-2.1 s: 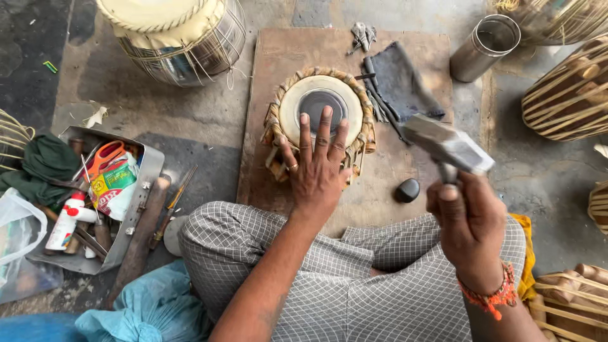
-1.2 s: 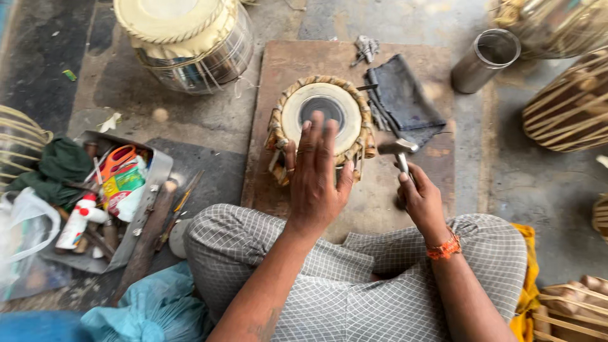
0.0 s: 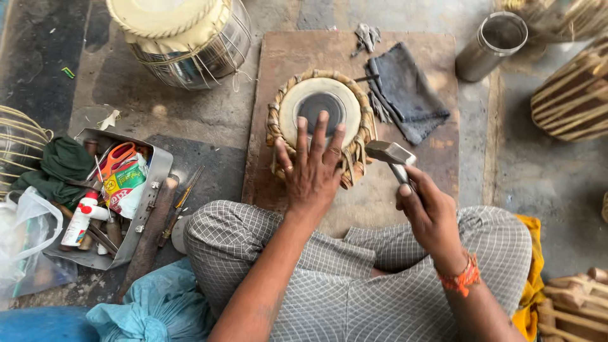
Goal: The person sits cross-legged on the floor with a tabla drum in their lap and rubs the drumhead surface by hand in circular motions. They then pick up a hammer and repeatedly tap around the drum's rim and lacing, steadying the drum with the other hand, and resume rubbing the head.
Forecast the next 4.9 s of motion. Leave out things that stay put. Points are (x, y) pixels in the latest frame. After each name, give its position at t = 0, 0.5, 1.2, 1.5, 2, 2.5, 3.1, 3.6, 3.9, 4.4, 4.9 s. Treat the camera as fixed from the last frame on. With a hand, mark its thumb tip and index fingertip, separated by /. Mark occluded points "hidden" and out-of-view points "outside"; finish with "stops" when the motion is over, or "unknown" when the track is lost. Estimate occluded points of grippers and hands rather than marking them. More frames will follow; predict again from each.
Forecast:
small wooden tabla drum: (320, 123) (321, 122) (339, 131) (337, 139) (333, 139) (333, 139) (332, 138) (341, 142) (338, 142) (340, 141) (347, 150)
metal hammer: (399, 171) (406, 156) (430, 155) (417, 152) stops
smooth black polishing stone: (407, 192) (407, 192) (407, 192) (407, 192) hidden hidden hidden (314, 222) (288, 122) (277, 124) (285, 141)
left hand: (350, 171)/(342, 121) (345, 168)/(331, 122) (303, 165)/(302, 100) (312, 177)/(280, 118) (346, 214)/(333, 192) (431, 216)/(427, 189) (419, 235)/(411, 221) (317, 186)/(332, 199) (281, 135)/(289, 113) (263, 102)/(281, 108) (287, 120)/(291, 126)
right hand: (405, 190)/(403, 173) (409, 172)/(408, 155) (423, 149)/(426, 136) (388, 140)/(412, 94) (369, 162)/(373, 112) (361, 175)/(350, 135) (333, 194)/(340, 136) (361, 186)/(365, 128) (379, 171)/(394, 110) (360, 178)/(375, 125) (387, 145)/(401, 110)

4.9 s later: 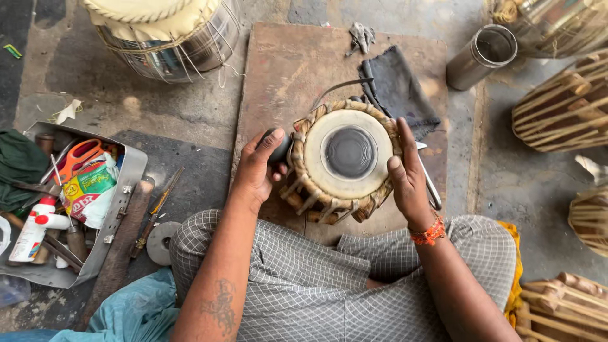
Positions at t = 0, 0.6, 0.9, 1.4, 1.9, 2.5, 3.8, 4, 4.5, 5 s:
smooth black polishing stone: (278, 146) (279, 144) (266, 137) (262, 142) (265, 143) (262, 142) (263, 142) (264, 145) (282, 162) (264, 156)
left hand: (282, 124)/(284, 130) (278, 123)/(281, 133) (256, 115)/(265, 125) (250, 115)/(262, 128) (254, 117)/(263, 126) (253, 116)/(263, 128) (252, 118)/(261, 125) (258, 121)/(266, 128) (284, 139)/(288, 141) (261, 133)/(257, 140)
right hand: (390, 159)/(403, 121) (402, 163)/(410, 131) (406, 201)/(402, 152) (370, 203)/(370, 162) (374, 216)/(378, 161) (355, 292)/(320, 250) (361, 208)/(370, 155) (354, 220)/(363, 166) (330, 221)/(331, 167) (360, 216)/(367, 166)

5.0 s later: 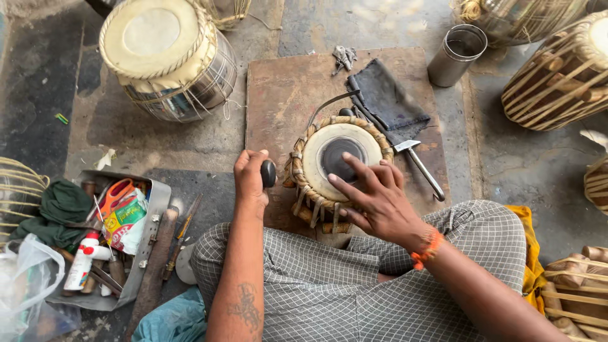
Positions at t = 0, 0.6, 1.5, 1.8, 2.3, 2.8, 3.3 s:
small wooden tabla drum: (340, 169) (340, 169) (340, 169) (338, 171) (319, 160) (315, 157) (306, 158)
smooth black polishing stone: (268, 173) (282, 141) hidden hidden hidden hidden hidden
left hand: (263, 154)/(260, 161) (283, 118)/(279, 116) (321, 106)/(317, 104) (339, 136)/(341, 133) (316, 106)/(314, 103) (311, 103)/(307, 101) (322, 121)/(325, 112)
right hand: (350, 208)/(348, 164) (353, 197)/(347, 156) (352, 206)/(351, 158) (358, 213)/(372, 144) (317, 190)/(342, 112) (306, 188)/(330, 111) (319, 194)/(342, 118)

